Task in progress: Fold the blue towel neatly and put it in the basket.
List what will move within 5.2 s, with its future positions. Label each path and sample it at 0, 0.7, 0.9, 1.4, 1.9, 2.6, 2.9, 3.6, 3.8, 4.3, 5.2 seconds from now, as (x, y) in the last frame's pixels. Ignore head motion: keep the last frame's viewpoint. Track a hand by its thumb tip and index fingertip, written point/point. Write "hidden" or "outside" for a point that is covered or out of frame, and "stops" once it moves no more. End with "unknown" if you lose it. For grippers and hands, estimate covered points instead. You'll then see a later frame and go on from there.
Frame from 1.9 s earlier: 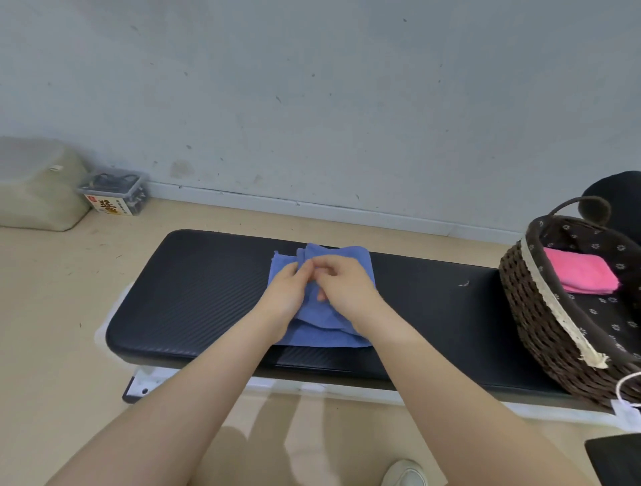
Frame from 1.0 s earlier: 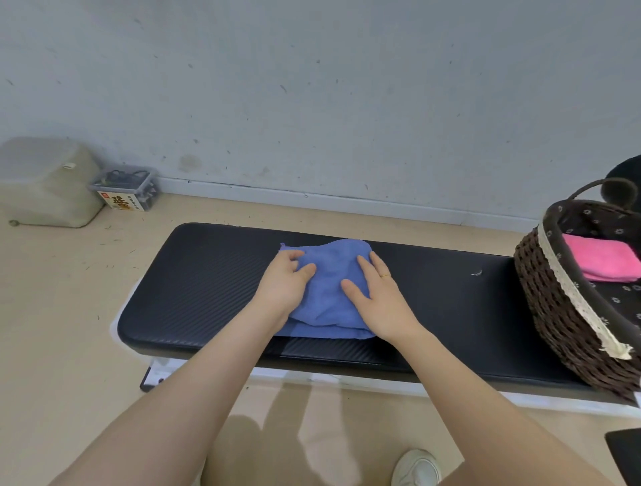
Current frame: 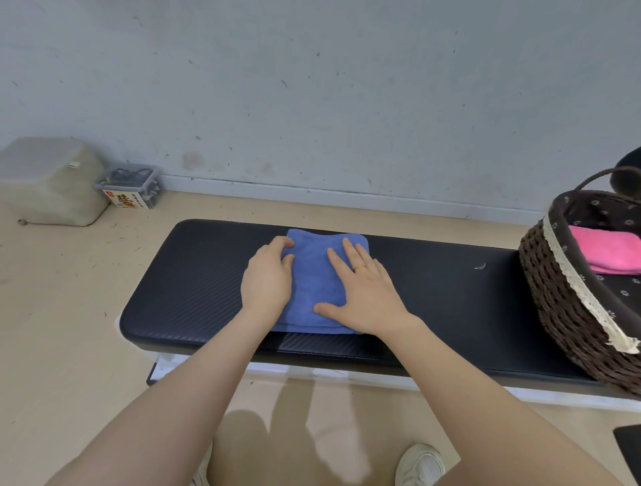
blue towel: (319, 282) (321, 286) (321, 286) (321, 286) (352, 287) (311, 287) (307, 287) (340, 311) (401, 318) outside (637, 286)
left hand: (286, 251)/(288, 240) (315, 285)/(302, 239) (317, 314)/(303, 241) (334, 303)/(327, 252) (372, 315)/(347, 244) (290, 270)/(306, 264) (296, 250)/(283, 229) (308, 303)/(327, 232) (361, 312)/(373, 280) (569, 224)/(535, 201) (634, 287)/(610, 270)
right hand: (313, 303)/(331, 245) (309, 280)/(332, 238) (318, 312)/(349, 248) (357, 278)/(369, 273) (369, 286)/(372, 279) (301, 281)/(310, 288) (295, 294)/(287, 289) (363, 332)/(348, 303) (426, 329)/(402, 295) outside (639, 268)/outside

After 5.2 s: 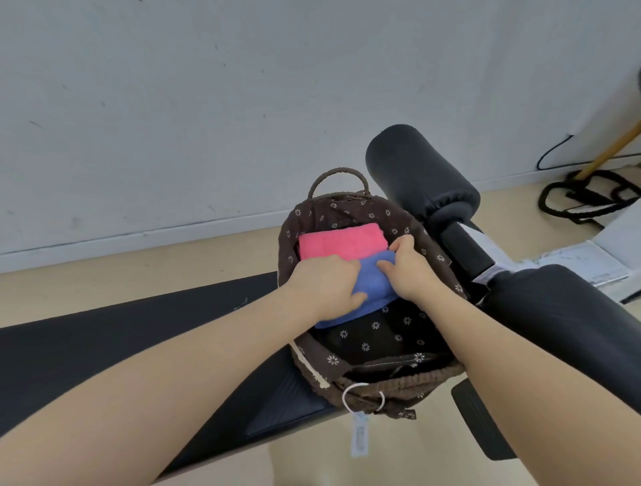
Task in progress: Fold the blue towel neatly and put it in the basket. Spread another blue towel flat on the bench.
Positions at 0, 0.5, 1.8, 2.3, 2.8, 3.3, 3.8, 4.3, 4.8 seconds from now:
left hand: (363, 289)/(346, 276) (335, 299)/(338, 287) unknown
right hand: (383, 260)/(393, 251) (385, 294)/(371, 281) unknown

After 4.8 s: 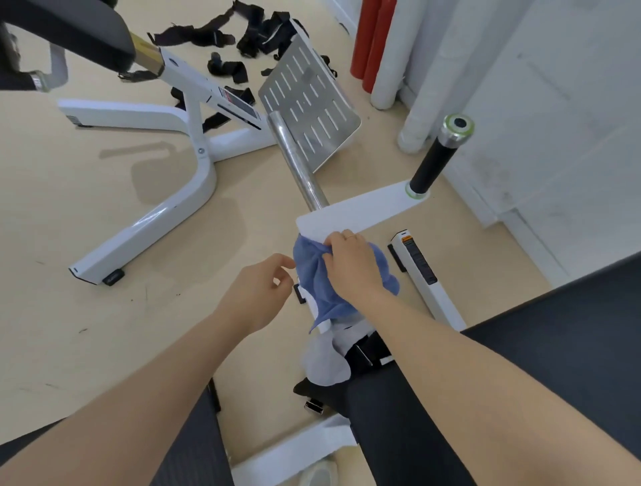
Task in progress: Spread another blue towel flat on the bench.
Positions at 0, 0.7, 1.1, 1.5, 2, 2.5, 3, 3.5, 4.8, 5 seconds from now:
blue towel: (335, 279) outside hidden hidden hidden hidden hidden hidden hidden hidden

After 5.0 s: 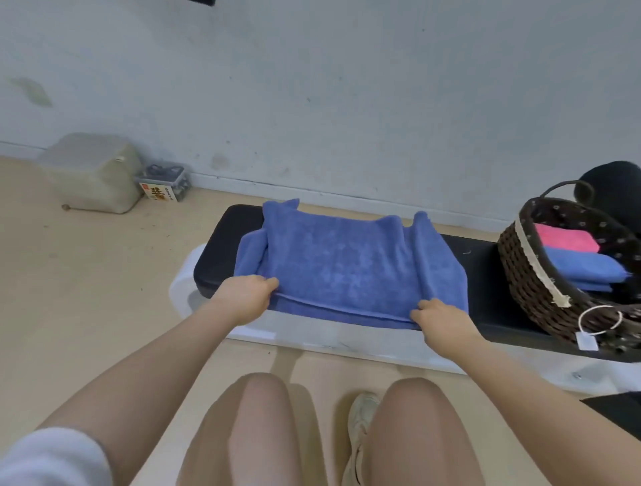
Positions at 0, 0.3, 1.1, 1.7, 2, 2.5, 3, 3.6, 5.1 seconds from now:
blue towel: (349, 267) (339, 273) (325, 271) (311, 275) (306, 264) (333, 271) (325, 261) (346, 258) (344, 258)
left hand: (267, 287)/(269, 290) (271, 265)/(269, 269) (216, 237)/(209, 244) (203, 250)/(191, 264) (186, 259)/(177, 270) (325, 251)/(311, 228) (414, 249)/(411, 231) (434, 263)/(434, 238) (434, 262)/(430, 235)
right hand: (433, 319)/(421, 322) (361, 266)/(363, 278) (306, 221)/(300, 214) (263, 206)/(258, 206) (246, 197)/(238, 185) (369, 250)/(376, 231) (456, 259)/(462, 254) (476, 276)/(500, 294) (480, 260)/(471, 254)

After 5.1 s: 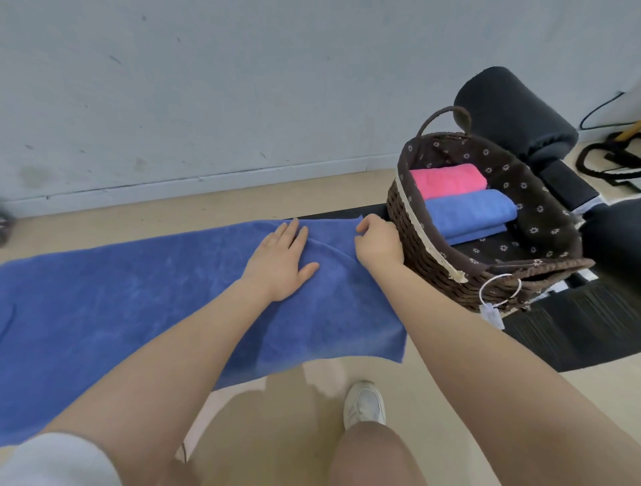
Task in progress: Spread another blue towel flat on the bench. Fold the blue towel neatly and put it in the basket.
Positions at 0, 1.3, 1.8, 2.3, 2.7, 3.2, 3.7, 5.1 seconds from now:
blue towel: (185, 306) (187, 318) (126, 369) (92, 357) (112, 354) (8, 401) (43, 371) outside
left hand: (315, 260)/(304, 223) (253, 349)/(248, 301) (225, 360)/(226, 320) (79, 348)/(97, 358) (65, 359)/(82, 341) outside outside outside
right hand: (368, 237)/(359, 231) (394, 330)/(407, 338) (290, 292)/(287, 299) (88, 319)/(91, 336) (109, 299)/(109, 308) outside (11, 289)/(11, 289) outside

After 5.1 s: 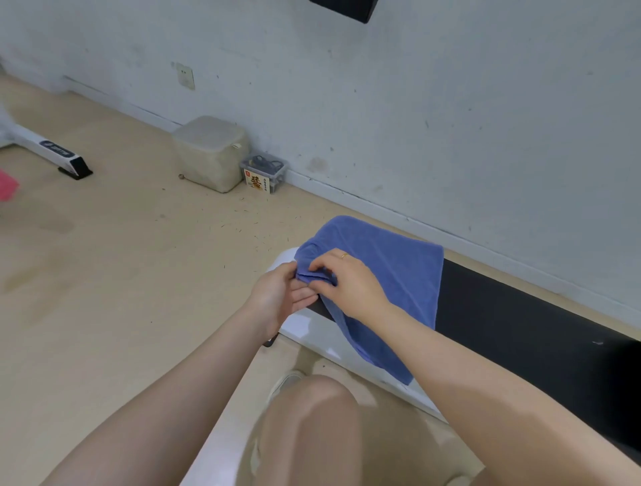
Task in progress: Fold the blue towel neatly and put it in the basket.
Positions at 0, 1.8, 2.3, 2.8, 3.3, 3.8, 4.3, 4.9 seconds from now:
blue towel: (381, 281) (467, 295) (483, 314) (548, 313) (545, 240) (507, 288) (504, 328) (508, 353)
left hand: (297, 266)/(316, 270) (439, 213)/(457, 215) (432, 230)/(441, 249) (475, 206)/(487, 226) (477, 132)/(494, 145) (431, 243)/(424, 254) (410, 302)/(411, 298) (398, 348)/(402, 350)
right hand: (311, 278)/(308, 266) (491, 309)/(483, 307) (635, 343)/(623, 335) outside outside (619, 350)/(616, 336) (616, 428)/(590, 411) (613, 455)/(611, 448)

